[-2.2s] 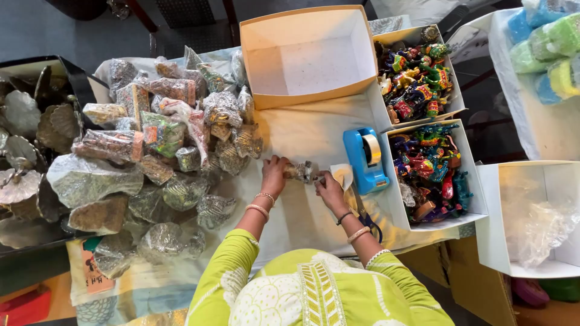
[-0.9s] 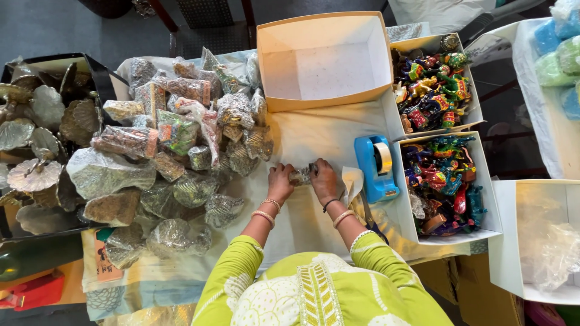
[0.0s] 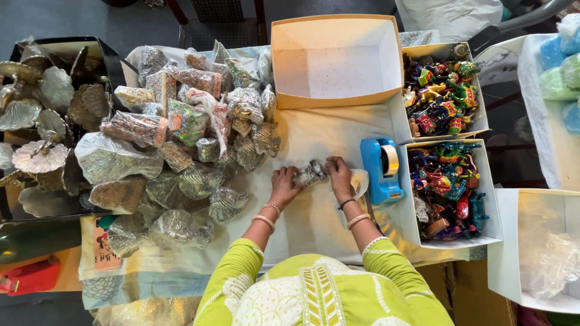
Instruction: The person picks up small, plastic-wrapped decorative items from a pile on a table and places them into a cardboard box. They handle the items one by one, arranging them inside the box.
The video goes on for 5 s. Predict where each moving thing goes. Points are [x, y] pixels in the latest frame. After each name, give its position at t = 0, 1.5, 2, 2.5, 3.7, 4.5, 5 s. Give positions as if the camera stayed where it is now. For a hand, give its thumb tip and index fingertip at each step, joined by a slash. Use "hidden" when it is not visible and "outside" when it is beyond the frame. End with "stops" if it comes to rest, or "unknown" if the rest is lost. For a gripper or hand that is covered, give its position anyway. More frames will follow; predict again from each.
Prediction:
left hand: [303, 185]/[297, 171] [297, 193]/[303, 178] [297, 193]/[303, 178] [296, 194]/[303, 178] [299, 199]/[305, 180] [300, 203]/[304, 183] [300, 204]/[305, 180]
right hand: [329, 162]/[328, 159] [397, 178]/[400, 178] [403, 181]/[402, 181] [399, 191]/[402, 192] [309, 176]/[312, 175] [311, 179]/[313, 167] [311, 180]/[315, 171]

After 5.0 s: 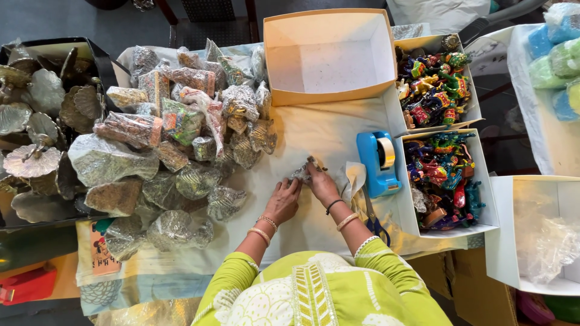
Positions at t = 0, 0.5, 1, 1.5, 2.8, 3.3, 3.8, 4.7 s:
small plastic-wrapped figurine with orange base: [305, 169] [309, 170] [315, 169] [312, 176] [283, 177] [272, 185] [279, 189] [275, 184]
left hand: [295, 205]/[299, 180] [293, 201]/[299, 183] [302, 197]/[307, 178] [301, 192]/[300, 175] [275, 179]/[275, 166] [267, 190]/[267, 177] [270, 192]/[272, 180] [267, 184]/[267, 173]
right hand: [305, 180]/[309, 171] [319, 176]/[327, 167] [313, 177]/[320, 165] [320, 186]/[319, 165] [312, 194]/[314, 187] [283, 189]/[280, 174] [284, 178]/[280, 178] [293, 167]/[283, 170]

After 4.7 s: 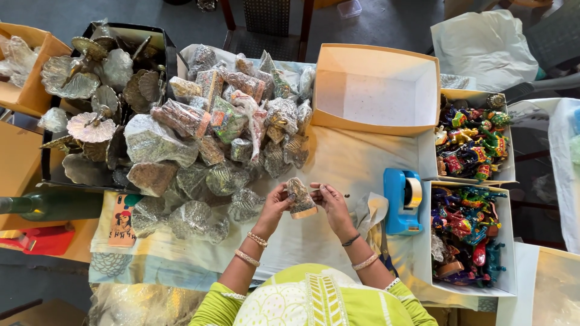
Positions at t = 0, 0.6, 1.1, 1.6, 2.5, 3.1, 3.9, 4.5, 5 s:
small plastic-wrapped figurine with orange base: [300, 198] [301, 201] [279, 180] [226, 143] [232, 127] stops
tan cardboard box with white interior: [376, 90] [376, 90] [376, 90] [376, 90] [376, 90] [376, 90] [382, 99] [399, 99] [411, 88]
left hand: [294, 196]/[296, 186] [295, 198]/[298, 189] [271, 180]/[270, 171] [220, 142]/[214, 136] [229, 126]/[220, 121] [290, 174]/[288, 167] [343, 128]/[351, 129] [352, 134]/[356, 132] [361, 139]/[369, 137]
right hand: [322, 187]/[312, 186] [308, 191]/[306, 190] [324, 208]/[328, 198] [331, 220]/[331, 206] [333, 219]/[332, 208] [336, 218]/[335, 207] [338, 222]/[338, 211] [340, 223]/[340, 213] [342, 224]/[342, 214]

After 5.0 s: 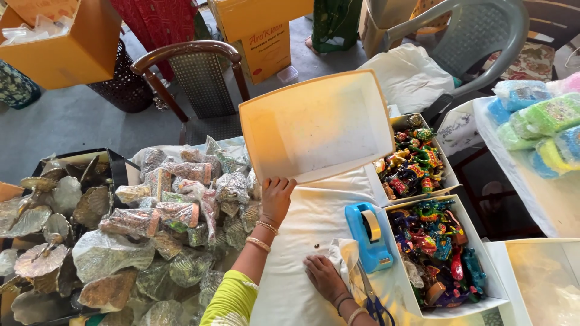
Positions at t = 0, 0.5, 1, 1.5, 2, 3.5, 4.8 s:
tan cardboard box with white interior: [316, 129] [309, 143] [302, 137] [298, 147] [289, 170] [323, 106] [318, 149]
left hand: [287, 187]/[294, 183] [276, 195]/[278, 189] [267, 192]/[270, 190] [271, 203]/[270, 199] [293, 230]/[292, 220] [300, 283]/[303, 261] [296, 286]/[299, 262]
right hand: [307, 272]/[304, 261] [308, 273]/[305, 264] [308, 273]/[306, 263] [309, 275]/[307, 264] [321, 231]/[319, 222] [362, 130]/[351, 122] [333, 198]/[337, 195]

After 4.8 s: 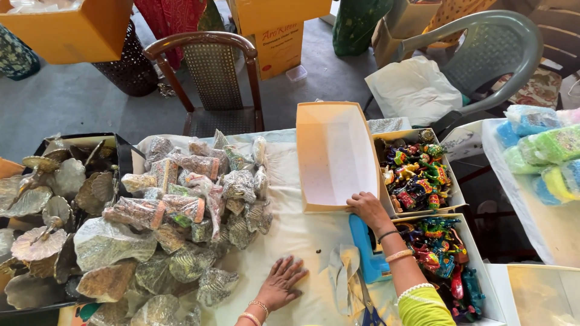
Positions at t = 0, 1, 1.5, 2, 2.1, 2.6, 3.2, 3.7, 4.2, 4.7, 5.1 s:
large plastic-wrapped silver ornament: [112, 244] [112, 244] [112, 244] [112, 244] [112, 244] [112, 244] [115, 230] [116, 231] [82, 221] [193, 174] [319, 126]
left hand: [302, 293]/[307, 269] [299, 295]/[304, 270] [299, 295]/[304, 270] outside/[282, 310] outside/[272, 319] [136, 264]/[137, 260] [128, 230]/[78, 217] [122, 228]/[76, 216] [87, 222]/[32, 206] [202, 184]/[167, 148] [321, 139]/[315, 100]
right hand: [347, 208]/[352, 206] [352, 208]/[355, 204] [305, 264]/[307, 244] [330, 251]/[332, 238] [331, 251]/[333, 239] [334, 251]/[334, 240] [334, 249]/[336, 239] [334, 249]/[336, 239] [335, 249]/[337, 239] [335, 255]/[336, 243] [334, 258]/[336, 245]

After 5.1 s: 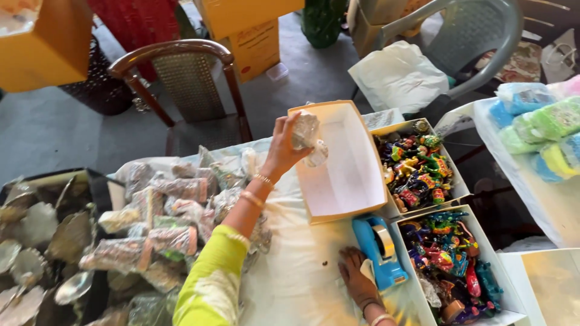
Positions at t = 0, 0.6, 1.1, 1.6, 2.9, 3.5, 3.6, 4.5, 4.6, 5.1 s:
large plastic-wrapped silver ornament: [307, 136] [309, 117] stops
plastic-wrapped brown leaf-shaped ornament: hidden hidden hidden hidden [115, 323] [311, 164] [317, 150] [310, 134] [310, 135] [313, 139]
left hand: [311, 149]/[300, 111] [312, 137]/[317, 106] [310, 132]/[314, 109] [302, 167]/[300, 155] outside [301, 164]/[296, 160] [313, 148]/[307, 146] [315, 144]/[304, 142] [307, 138]/[307, 136] [301, 137]/[301, 132]

